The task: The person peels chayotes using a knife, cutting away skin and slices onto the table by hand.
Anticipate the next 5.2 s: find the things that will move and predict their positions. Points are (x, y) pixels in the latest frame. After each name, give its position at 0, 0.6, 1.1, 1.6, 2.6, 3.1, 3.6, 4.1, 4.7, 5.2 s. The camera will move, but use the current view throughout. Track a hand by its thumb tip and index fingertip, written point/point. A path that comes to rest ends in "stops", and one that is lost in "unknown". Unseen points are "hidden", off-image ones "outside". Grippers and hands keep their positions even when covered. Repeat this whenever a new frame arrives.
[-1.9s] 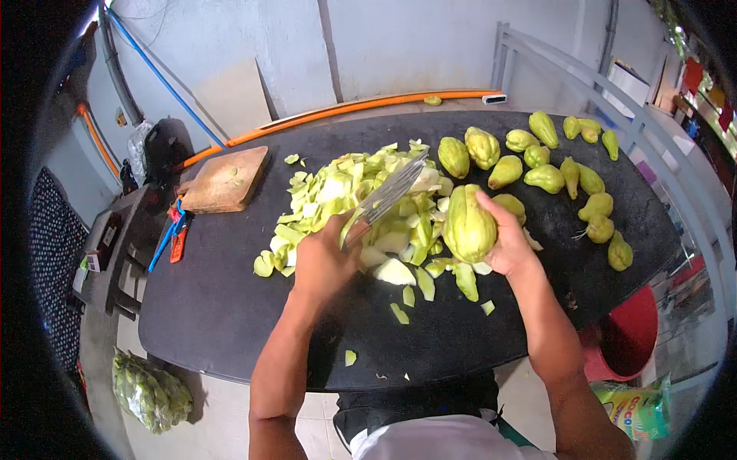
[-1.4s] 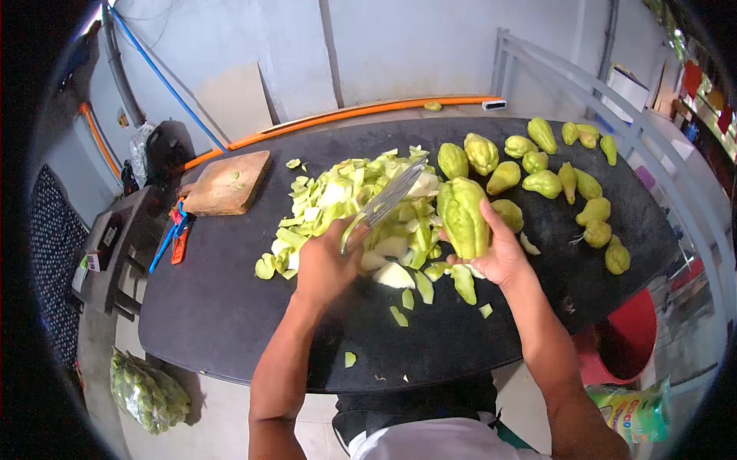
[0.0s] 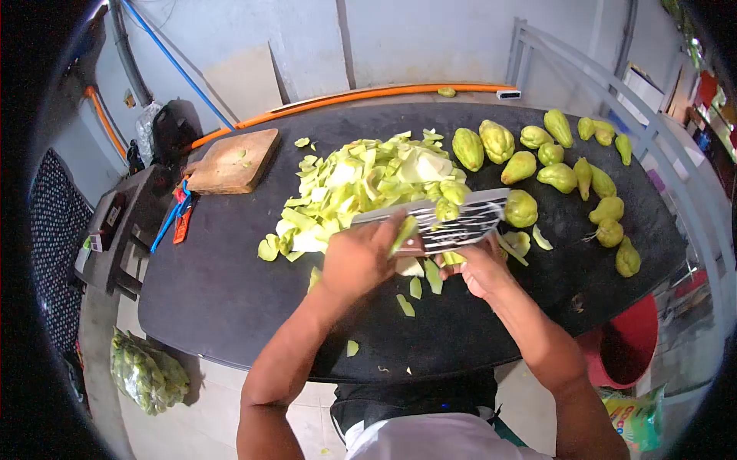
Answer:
striped cleaver with wooden handle: (440, 223) (426, 198) (463, 239) (422, 216) (480, 256) (457, 239) (446, 217) (475, 262) (400, 202) (431, 191)
large green chayote: (457, 216) (473, 217) (459, 213) (464, 225) (457, 219) (458, 225) (472, 233) (461, 228) (468, 222) (478, 182)
left hand: (390, 255)/(397, 209) (389, 236)/(386, 208) (411, 268)/(420, 220) (381, 245)/(380, 211) (422, 279)/(433, 236) (400, 259)/(410, 223) (397, 251)/(398, 226) (419, 278)/(432, 244) (368, 235)/(362, 214) (394, 242)/(390, 214)
right hand: (441, 243)/(442, 222) (469, 225)/(457, 217) (458, 236)/(445, 233) (446, 263)/(444, 231) (470, 238)/(470, 204) (436, 268)/(450, 228) (455, 243)/(464, 209) (459, 238)/(462, 218) (457, 247)/(470, 207) (509, 167)/(470, 170)

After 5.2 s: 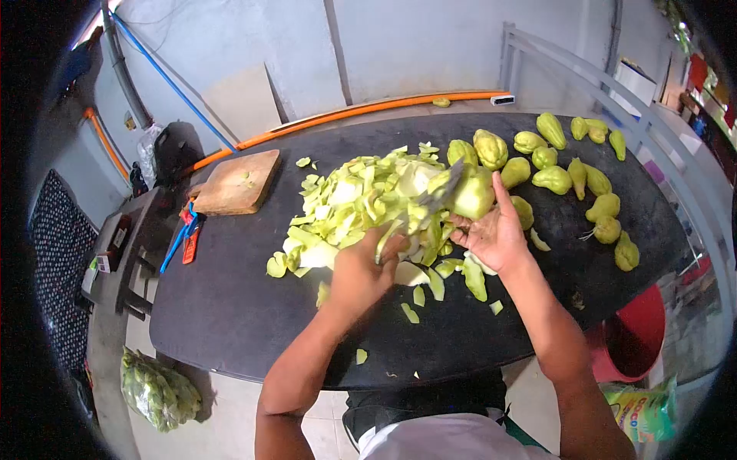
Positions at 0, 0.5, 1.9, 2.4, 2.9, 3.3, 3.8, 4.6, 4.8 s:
striped cleaver with wooden handle: (427, 204) (465, 258) (450, 248) (396, 210) (426, 215) (475, 264) (464, 255) (416, 212) (449, 232)
large green chayote: (471, 192) (461, 219) (454, 222) (463, 229) (461, 232) (463, 226) (467, 220) (468, 226) (469, 226)
left hand: (395, 254)/(389, 227) (421, 276)/(433, 237) (407, 275)/(412, 234) (369, 246)/(362, 226) (391, 255)/(385, 229) (430, 288)/(448, 243) (414, 285)/(428, 239) (389, 251)/(381, 231) (410, 270)/(410, 232)
right hand: (498, 176)/(463, 181) (480, 198)/(452, 199) (473, 206)/(446, 205) (445, 227)/(457, 204) (478, 205)/(452, 206) (486, 209)/(459, 206) (491, 203)/(460, 203) stops

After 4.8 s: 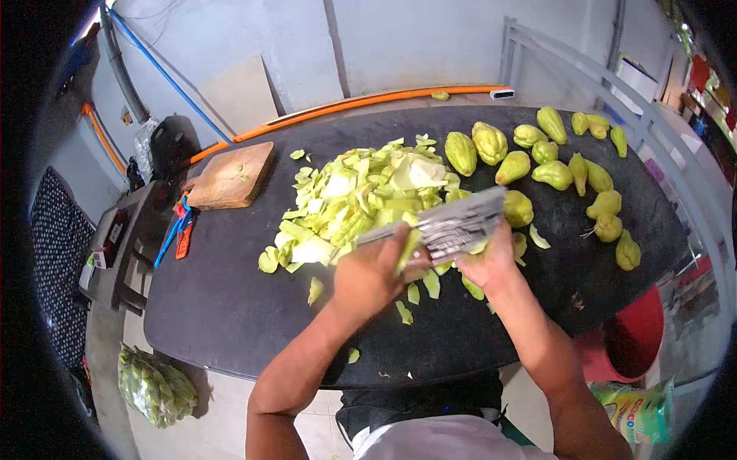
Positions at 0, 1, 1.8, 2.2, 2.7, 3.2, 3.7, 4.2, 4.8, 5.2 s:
striped cleaver with wooden handle: (446, 228) (469, 260) (456, 253) (460, 268) (447, 243) (465, 267) (426, 226) (387, 186) (440, 235) (454, 247)
left hand: (404, 267)/(404, 227) (451, 304)/(434, 257) (436, 298)/(421, 231) (441, 308)/(429, 244) (434, 284)/(415, 229) (449, 308)/(435, 242) (412, 265)/(392, 217) (375, 221)/(362, 220) (425, 279)/(405, 226) (433, 296)/(419, 232)

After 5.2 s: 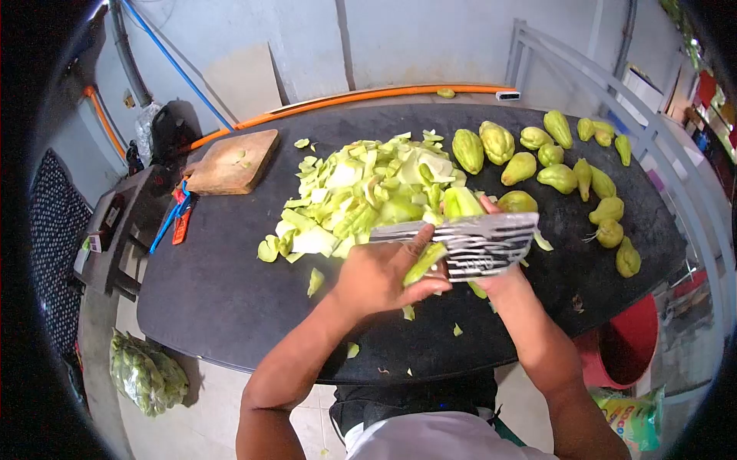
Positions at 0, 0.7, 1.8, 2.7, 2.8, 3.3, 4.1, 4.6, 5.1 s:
striped cleaver with wooden handle: (463, 244) (413, 197) (475, 263) (460, 240) (470, 255) (417, 205) (470, 249) (469, 252) (395, 192)
left hand: (439, 292)/(428, 226) (401, 237)/(378, 207) (454, 302)/(450, 238) (441, 285)/(425, 223) (448, 297)/(437, 232) (413, 241)/(388, 204) (446, 296)/(438, 228) (447, 296)/(438, 227) (377, 229)/(360, 200)
right hand: (486, 198)/(455, 197) (498, 201)/(470, 192) (484, 208)/(452, 202) (493, 199)/(461, 195) (494, 202)/(461, 198) (494, 201)/(458, 198) (490, 200)/(458, 199) (490, 203)/(457, 198) (492, 197)/(461, 191)

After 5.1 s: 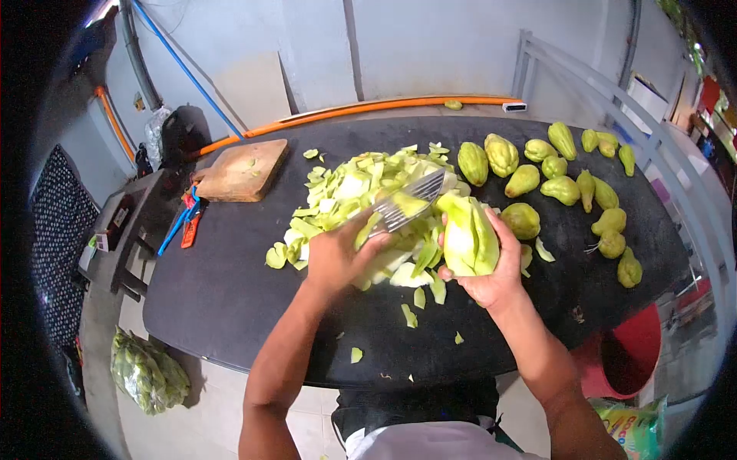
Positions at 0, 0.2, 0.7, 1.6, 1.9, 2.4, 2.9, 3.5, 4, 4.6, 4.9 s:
striped cleaver with wooden handle: (401, 204) (418, 207) (480, 277) (434, 229) (477, 278) (440, 242) (403, 207) (408, 206) (415, 209) (446, 228) (453, 235)
large green chayote: (470, 237) (473, 234) (470, 233) (474, 241) (469, 232) (470, 233) (465, 234) (495, 226) stops
left hand: (382, 239)/(367, 210) (401, 245)/(383, 213) (457, 316)/(454, 254) (415, 268)/(399, 219) (455, 315)/(454, 254) (420, 280)/(407, 224) (394, 244)/(372, 211) (393, 244)/(373, 210) (398, 247)/(378, 213) (402, 228)/(431, 270) (407, 233)/(437, 276)
right hand: (493, 210)/(464, 204) (498, 213)/(471, 210) (496, 215)/(465, 213) (499, 210)/(473, 210) (497, 212)/(462, 210) (496, 215)/(469, 211) (483, 212)/(466, 206) (523, 203)/(485, 185) (520, 210)/(485, 185) (514, 203)/(493, 186) (515, 199)/(497, 182)

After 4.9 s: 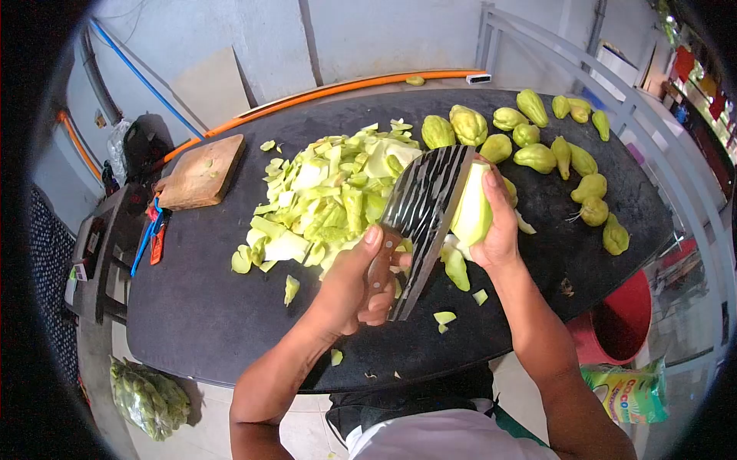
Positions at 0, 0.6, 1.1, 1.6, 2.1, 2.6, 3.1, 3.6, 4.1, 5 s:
striped cleaver with wooden handle: (421, 219) (419, 219) (423, 228) (432, 224) (433, 215) (434, 219) (477, 251) (476, 244) (471, 237) (473, 248)
large green chayote: (470, 204) (470, 203) (468, 212) (469, 211) (475, 203) (476, 209) (475, 198) (463, 201) (453, 202) (448, 205)
left hand: (368, 222)/(409, 265) (368, 222)/(403, 264) (379, 227)/(403, 272) (390, 234)/(414, 267) (390, 237)/(417, 268) (383, 236)/(404, 270) (444, 315)/(419, 244) (440, 310)/(416, 242) (434, 300)/(413, 243) (438, 315)/(419, 250)
right hand: (489, 172)/(466, 154) (487, 173)/(468, 154) (483, 172)/(461, 159) (481, 171)/(462, 160) (461, 199)/(449, 175) (457, 217)/(453, 175) (479, 198)/(468, 166) (450, 211)/(459, 168) (455, 221)/(449, 173) (470, 206)/(444, 172)

